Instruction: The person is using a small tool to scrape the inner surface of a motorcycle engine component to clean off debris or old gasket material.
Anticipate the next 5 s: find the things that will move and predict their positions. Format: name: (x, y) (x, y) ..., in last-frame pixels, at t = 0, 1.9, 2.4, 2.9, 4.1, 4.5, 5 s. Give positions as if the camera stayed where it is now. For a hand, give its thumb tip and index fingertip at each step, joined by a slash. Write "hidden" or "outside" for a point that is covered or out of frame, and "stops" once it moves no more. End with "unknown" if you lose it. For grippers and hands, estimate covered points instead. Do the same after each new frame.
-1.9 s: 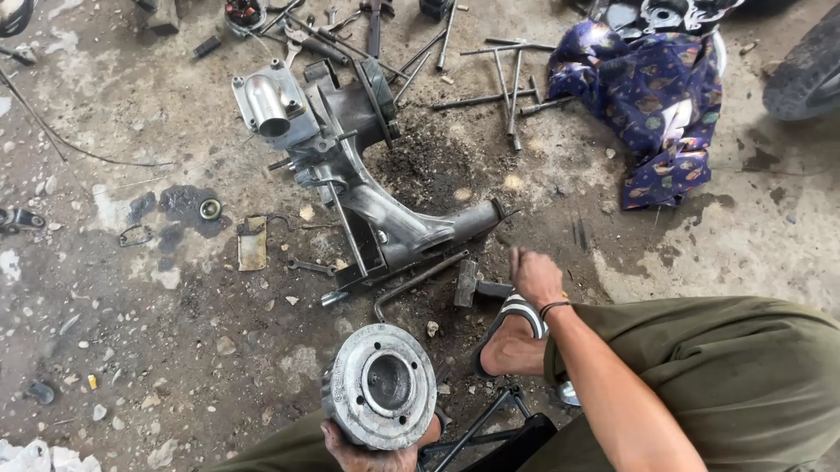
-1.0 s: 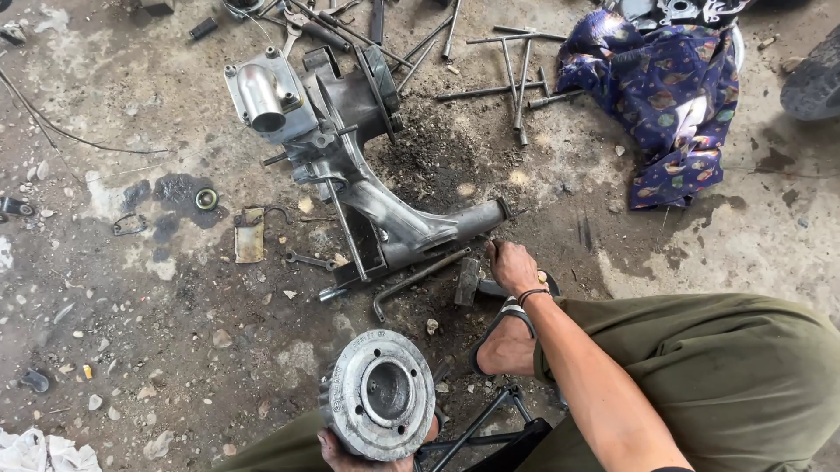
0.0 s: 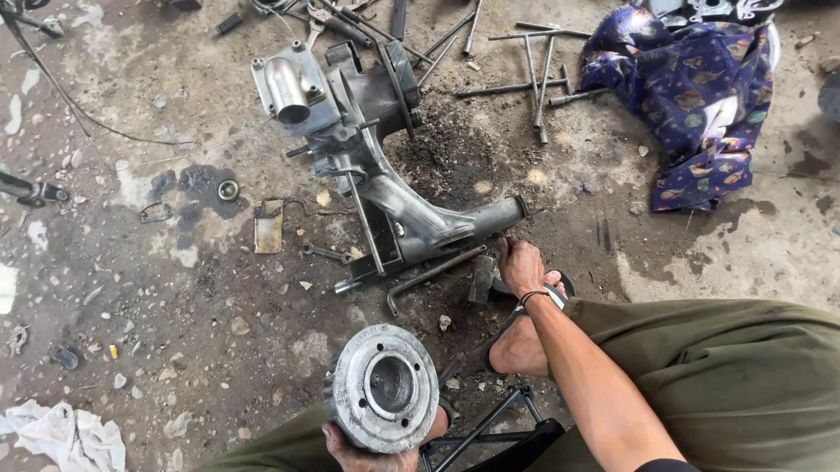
round finned metal flywheel: (383, 388) (389, 385) (391, 380) (387, 381) (393, 381) (389, 393) (355, 418)
wire brush with thin yellow handle: (507, 248) (525, 229) (526, 219) (527, 220) (524, 233) (497, 267) (469, 318)
left hand: (327, 431)/(332, 402) (342, 416)/(348, 407) (344, 404)/(362, 397) (344, 420)/(335, 421) (336, 424)/(341, 393) (323, 437)/(347, 381) (365, 445)/(308, 461)
right hand: (502, 238)/(503, 254) (531, 226)/(523, 246) (531, 215)/(528, 235) (532, 221)/(526, 241) (525, 230)/(520, 248) (507, 280)/(492, 272) (475, 318)/(475, 316)

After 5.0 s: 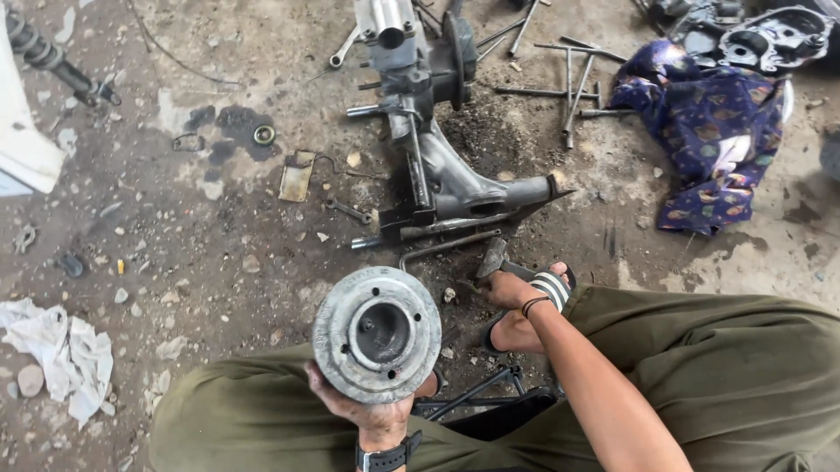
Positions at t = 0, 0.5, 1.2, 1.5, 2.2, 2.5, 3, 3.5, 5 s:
round finned metal flywheel: (377, 334) (364, 367) (300, 376) (325, 374) (412, 364) (427, 368) (441, 379) (436, 383) (429, 381)
yellow utility knife: hidden hidden (554, 302) (556, 295) (727, 272) (568, 394) (523, 386) (498, 369) (493, 374)
wire brush with thin yellow handle: (478, 288) (494, 297) stops
left hand: (381, 362)/(330, 360) (391, 452)/(333, 446) (335, 457)/(311, 413) unknown
right hand: (483, 289)/(482, 289) (520, 229)/(526, 238) (562, 316)/(568, 316) (555, 303)/(567, 300) (729, 285)/(702, 277) (589, 400)/(568, 366) (520, 397)/(509, 374) (495, 383)/(489, 365) (484, 386)/(492, 381)

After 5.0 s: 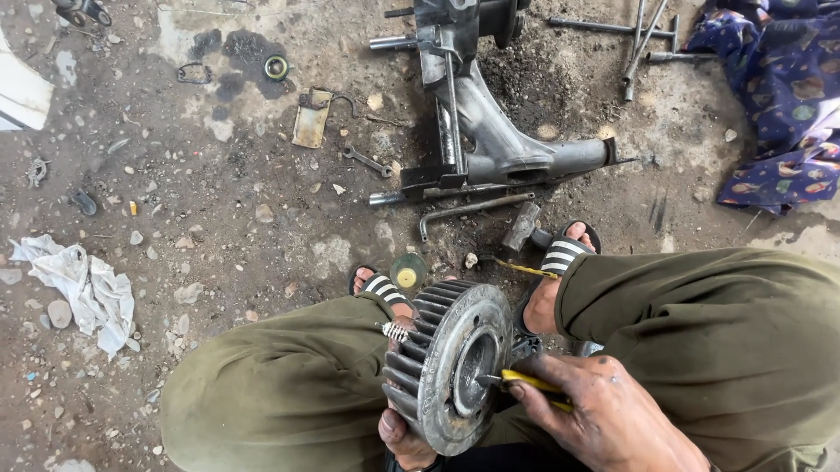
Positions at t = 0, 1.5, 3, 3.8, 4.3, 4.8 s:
round finned metal flywheel: (450, 366) (443, 355) (447, 348) (455, 341) (452, 343) (448, 344)
yellow utility knife: (528, 382) (517, 356) (521, 349) (523, 335) stops
left hand: (382, 427)/(390, 428) (395, 411)/(386, 406) (402, 387)/(393, 337) (392, 371)/(410, 316) (391, 372)/(415, 325) (384, 373)/(405, 331)
right hand: (515, 392)/(524, 385) (515, 384)/(502, 343) (517, 364)/(504, 333) (521, 343)/(514, 330) (523, 354)/(517, 333) (526, 359)/(515, 337)

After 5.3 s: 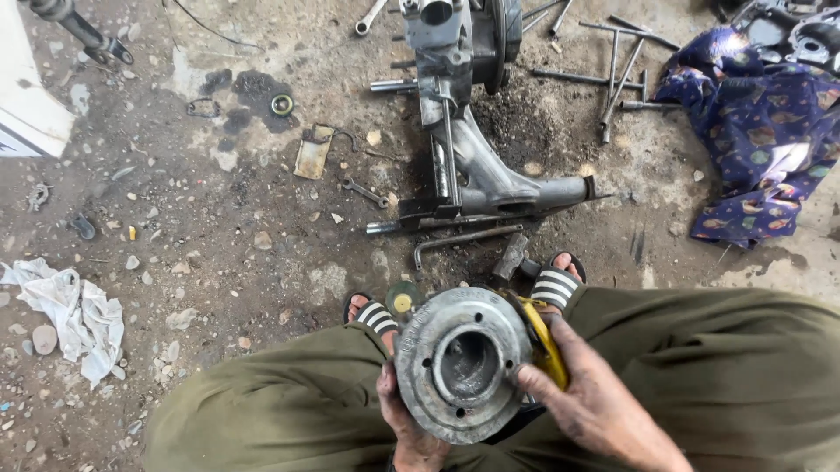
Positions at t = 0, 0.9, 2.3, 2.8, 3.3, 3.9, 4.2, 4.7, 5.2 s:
round finned metal flywheel: (463, 364) (511, 220) (491, 191) stops
yellow utility knife: (545, 341) (567, 187) (565, 166) (532, 127) (542, 119) (552, 131) (557, 155) (555, 192) (578, 163)
left hand: (388, 370)/(405, 339) (513, 239)/(461, 219) (483, 201)/(447, 171) (481, 192)/(450, 165) stops
right hand: (526, 363)/(541, 305) (547, 193)/(556, 184) (561, 173)/(562, 174) (504, 140)/(526, 142) (510, 152)/(518, 143) (526, 166)/(532, 148) (533, 174)/(542, 161) (537, 198)/(554, 188) (566, 167)/(565, 167)

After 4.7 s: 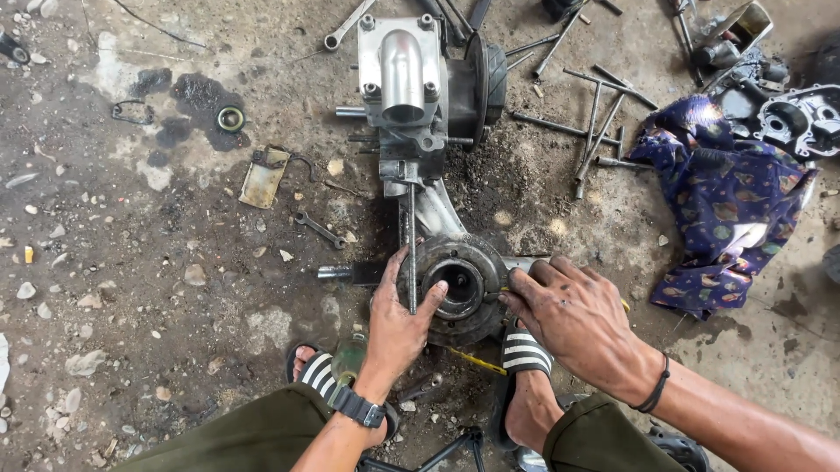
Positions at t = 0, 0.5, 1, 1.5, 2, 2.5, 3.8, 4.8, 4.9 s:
yellow utility knife: (525, 294) (553, 266) (599, 273) (611, 316) (547, 271) (515, 264) (519, 254) (510, 242) (512, 245)
left hand: (444, 283)/(409, 245) (441, 288)/(410, 252) (444, 285)/(418, 249) (444, 284)/(411, 248) (443, 285)/(403, 246) (443, 284)/(402, 248) (402, 268)/(413, 241) stops
right hand: (505, 299)/(525, 287) (540, 272)/(538, 264) (595, 285)/(588, 263) (602, 332)/(606, 315) (548, 282)/(532, 269) (510, 278)/(502, 255) (530, 276)/(501, 259) (520, 260)/(492, 249) (522, 259)/(495, 252)

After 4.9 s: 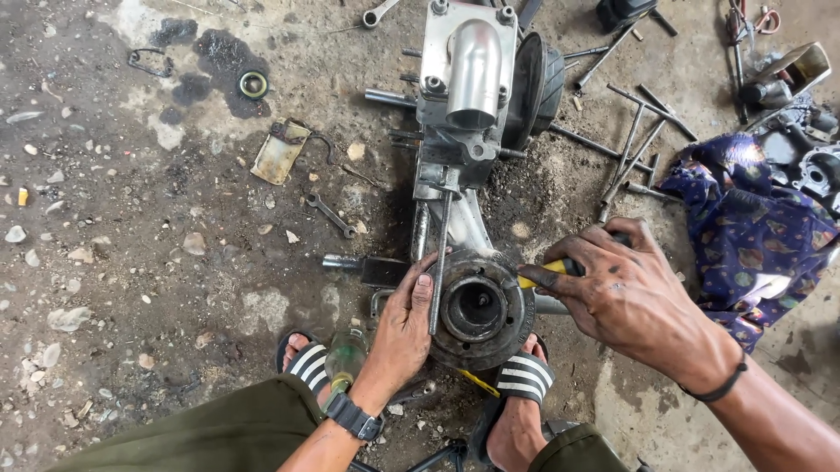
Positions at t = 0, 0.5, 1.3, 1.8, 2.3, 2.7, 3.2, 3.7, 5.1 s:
yellow utility knife: (545, 273) (545, 272) (541, 267) (539, 265) (535, 262) (542, 269) (551, 298) (552, 295) (546, 311)
right hand: (552, 290)/(524, 278) (560, 298)/(530, 280) (554, 290)/(524, 274) (549, 290)/(520, 270) (538, 295)/(516, 268) (554, 292)/(524, 274) (554, 322)/(542, 293) (548, 321)/(540, 293) (541, 340)/(536, 304)

